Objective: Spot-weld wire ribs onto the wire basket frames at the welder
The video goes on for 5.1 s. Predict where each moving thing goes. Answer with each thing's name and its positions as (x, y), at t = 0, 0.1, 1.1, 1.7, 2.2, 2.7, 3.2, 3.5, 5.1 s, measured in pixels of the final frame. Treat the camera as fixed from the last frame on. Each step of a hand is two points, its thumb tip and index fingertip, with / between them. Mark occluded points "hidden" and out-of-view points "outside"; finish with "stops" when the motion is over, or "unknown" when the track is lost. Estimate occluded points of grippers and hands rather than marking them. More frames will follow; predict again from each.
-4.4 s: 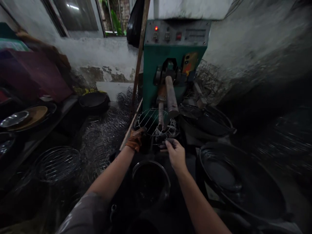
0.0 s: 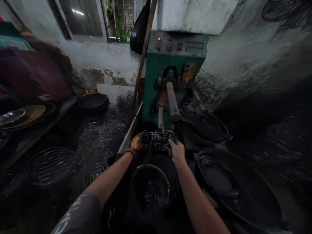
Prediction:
right hand: (166, 136)/(169, 142) (166, 134)/(169, 140) (170, 133)/(174, 140) (176, 136)/(180, 142) (175, 137)/(179, 144) (177, 138)/(180, 144) (164, 140)/(164, 141) (170, 139)/(169, 140) (177, 141)/(177, 144)

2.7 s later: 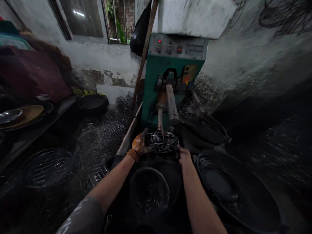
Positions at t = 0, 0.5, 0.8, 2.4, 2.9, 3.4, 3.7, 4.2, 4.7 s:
left hand: (152, 146)/(148, 131) (150, 149)/(149, 134) (155, 147)/(154, 133) (155, 146)/(154, 131) (159, 145)/(158, 131) (150, 147)/(146, 132) (153, 146)/(152, 132) (157, 145)/(155, 130) (155, 145)/(154, 131)
right hand: (177, 140)/(180, 147) (164, 143)/(164, 143) (170, 142)/(169, 143) (177, 143)/(177, 146) unknown

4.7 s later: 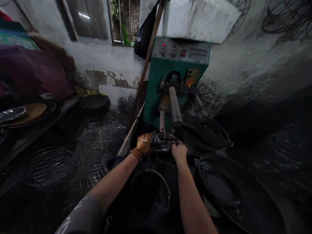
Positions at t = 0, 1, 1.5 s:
left hand: (157, 146)/(156, 132) (150, 146)/(147, 134) (154, 146)/(152, 133)

